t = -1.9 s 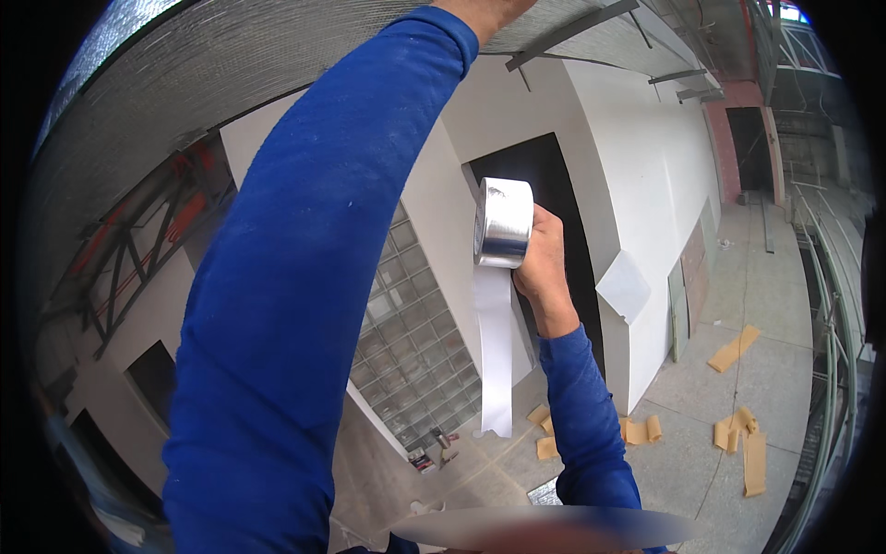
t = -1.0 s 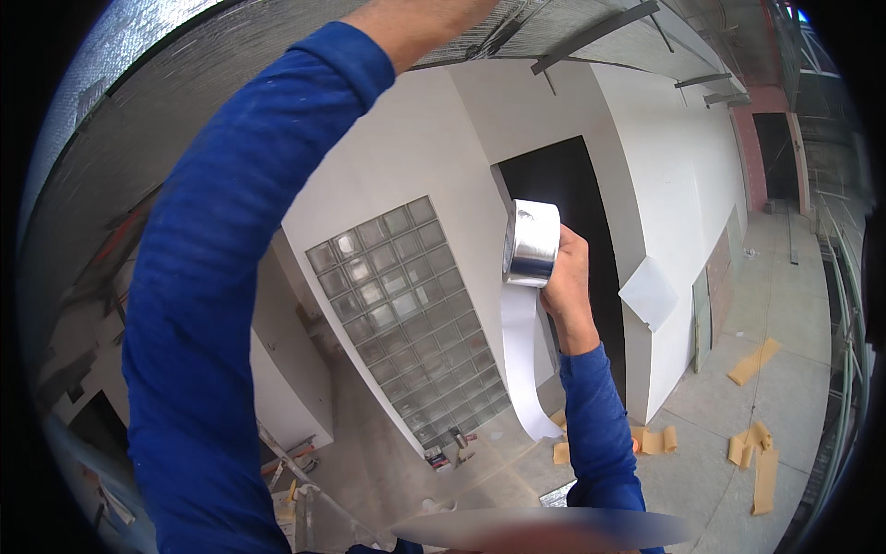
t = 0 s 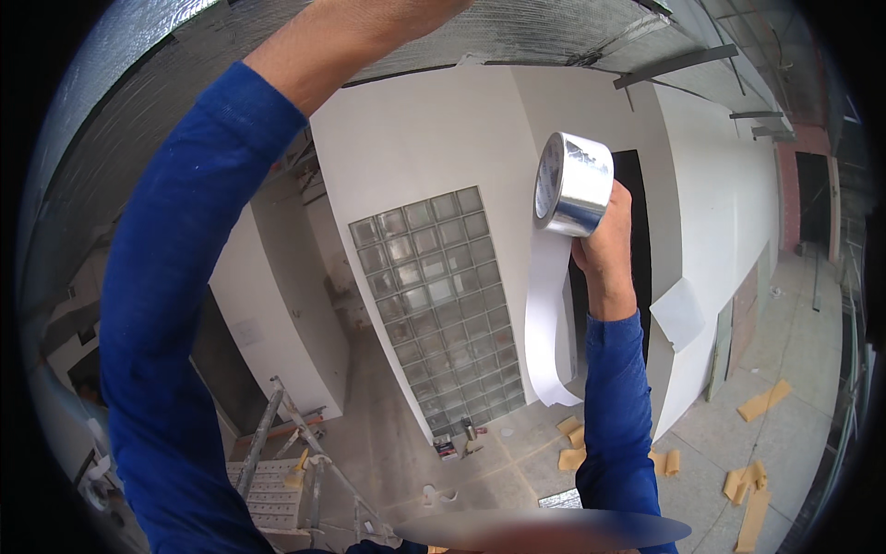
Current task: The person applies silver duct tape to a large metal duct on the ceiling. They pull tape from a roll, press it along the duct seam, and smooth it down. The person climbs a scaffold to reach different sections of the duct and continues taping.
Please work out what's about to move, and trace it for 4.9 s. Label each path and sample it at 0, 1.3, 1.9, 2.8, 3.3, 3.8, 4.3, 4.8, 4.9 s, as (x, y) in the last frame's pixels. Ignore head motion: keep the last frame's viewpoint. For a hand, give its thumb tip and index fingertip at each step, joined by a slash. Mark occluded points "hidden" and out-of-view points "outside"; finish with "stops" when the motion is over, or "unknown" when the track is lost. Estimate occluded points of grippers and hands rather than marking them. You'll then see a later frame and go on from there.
roll of silver foil tape: (573, 184) (554, 100) (547, 20) (538, 23) (536, 25) (531, 31) (520, 42) stops
left hand: outside (513, 15)/(507, 26) outside outside outside outside outside outside outside
right hand: (567, 177)/(557, 172) (556, 101)/(540, 105) (557, 43)/(538, 50) (553, 46)/(541, 54) (553, 46)/(542, 59) (546, 52)/(537, 63) (539, 63)/(533, 74) stops

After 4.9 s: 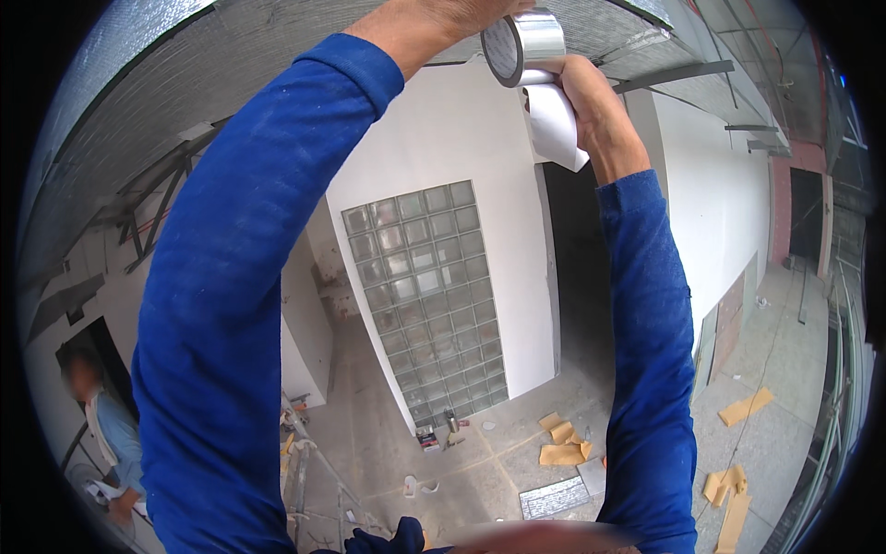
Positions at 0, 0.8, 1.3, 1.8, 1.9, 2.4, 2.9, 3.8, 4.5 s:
roll of silver foil tape: (523, 47) (530, 46) (539, 66) (559, 113) (557, 115) (571, 118) (574, 116) (589, 139) (593, 136)
left hand: outside outside outside outside outside outside outside outside (582, 114)/(578, 111)
right hand: (543, 66)/(534, 76) (548, 67)/(541, 68) (549, 83)/(540, 76) (557, 121)/(551, 112) (559, 122)/(553, 113) (571, 126)/(565, 115) (568, 122)/(565, 112) (590, 139)/(585, 127) (607, 141)/(605, 126)

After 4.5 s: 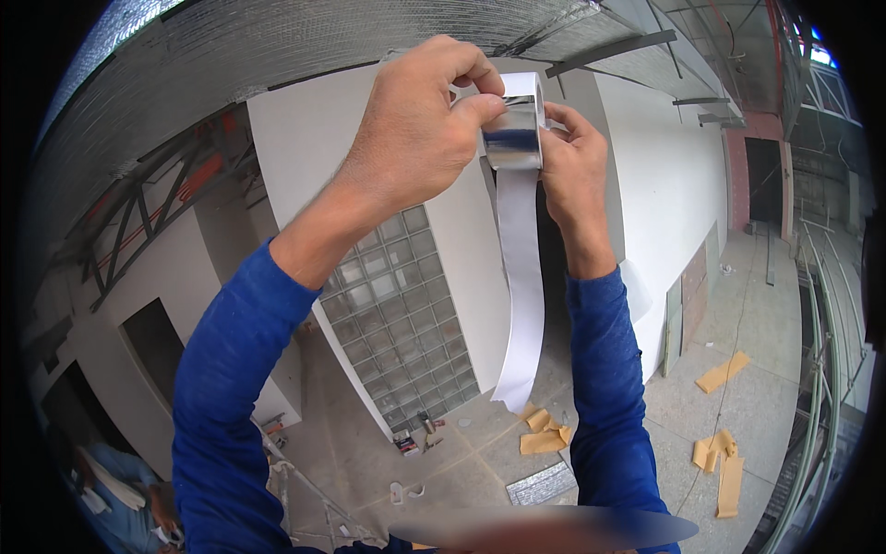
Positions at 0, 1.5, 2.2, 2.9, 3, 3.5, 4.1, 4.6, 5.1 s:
roll of silver foil tape: (514, 122) (609, 55) (592, 66) (579, 65) (578, 64) (573, 65) (559, 67) (544, 66) (537, 60)
left hand: (492, 98)/(488, 96) outside outside outside outside outside outside (590, 10)/outside outside
right hand: (532, 125)/(532, 109) (642, 38)/(622, 53) (616, 40)/(606, 62) (603, 40)/(589, 58) (600, 41)/(589, 61) (598, 41)/(584, 58) (578, 42)/(567, 61) (563, 30)/(553, 49) (553, 25)/(546, 48)

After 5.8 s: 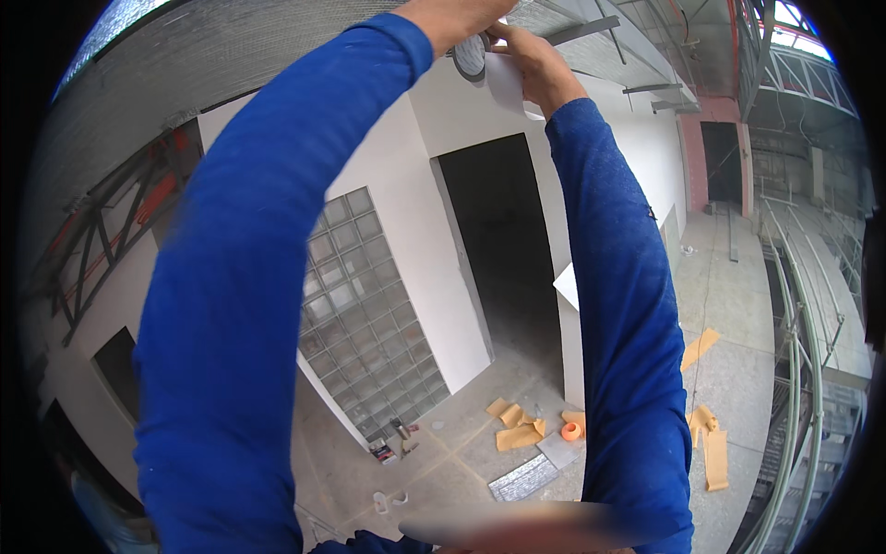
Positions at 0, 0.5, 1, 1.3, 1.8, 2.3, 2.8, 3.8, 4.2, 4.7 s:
roll of silver foil tape: (472, 57) (471, 53) (468, 54) (471, 54) (474, 50) (472, 88) (475, 109) (288, 338) (244, 458) (234, 493)
left hand: outside outside outside outside outside outside outside (265, 437)/(253, 422) (248, 502)/(242, 494) (237, 523)/(231, 516)
right hand: (486, 21)/(483, 42) (485, 21)/(485, 43) (484, 20)/(480, 45) (483, 18)/(482, 43) (485, 21)/(484, 51) (470, 85)/(468, 112) (475, 109)/(474, 133) (293, 345)/(303, 358) (249, 462)/(266, 468) (237, 496)/(252, 500)

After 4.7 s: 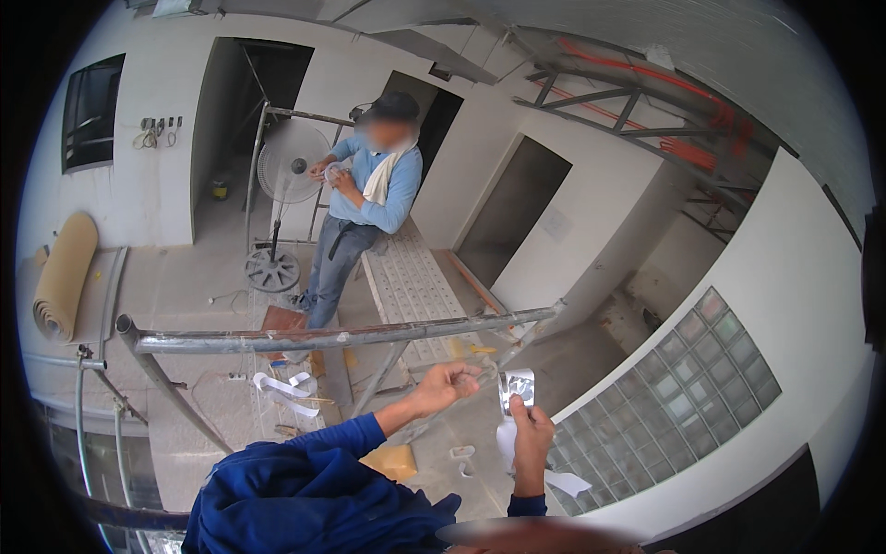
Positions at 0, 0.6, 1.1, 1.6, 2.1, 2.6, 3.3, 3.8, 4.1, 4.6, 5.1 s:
roll of silver foil tape: (516, 391) (520, 408) (540, 429) (519, 414) (514, 438) (508, 432) (524, 447) (531, 428) (537, 399) (503, 370) (496, 374)
left hand: (477, 388)/(480, 374) (416, 314)/(413, 294) (431, 333)/(406, 319) (432, 333)/(403, 323) (436, 333)/(412, 315) (435, 331)/(409, 324) (436, 326)/(408, 316) (429, 335)/(406, 321) (429, 339)/(407, 325) (480, 351)/(484, 338) (489, 355)/(497, 349)
right hand: (517, 397)/(511, 409) (519, 416)/(515, 422) (540, 435)/(531, 445) (518, 421)/(512, 426) (513, 443)/(507, 450) (508, 437)/(502, 442) (524, 453)/(519, 454) (529, 435)/(523, 441) (535, 409)/(528, 421) (497, 382)/(492, 393) (484, 395)/(486, 400)

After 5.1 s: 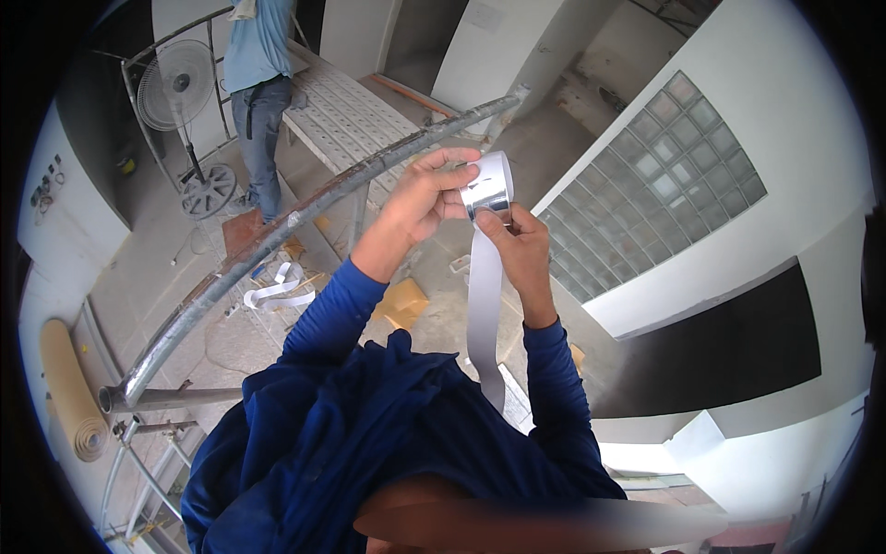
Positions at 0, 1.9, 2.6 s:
roll of silver foil tape: (486, 186) (463, 219) (433, 199)
left hand: (471, 167)/(476, 155) (471, 208)/(472, 204) (433, 190)/(429, 157)
right hand: (480, 215)/(482, 218) (486, 198)/(479, 191) (443, 173)/(439, 168)

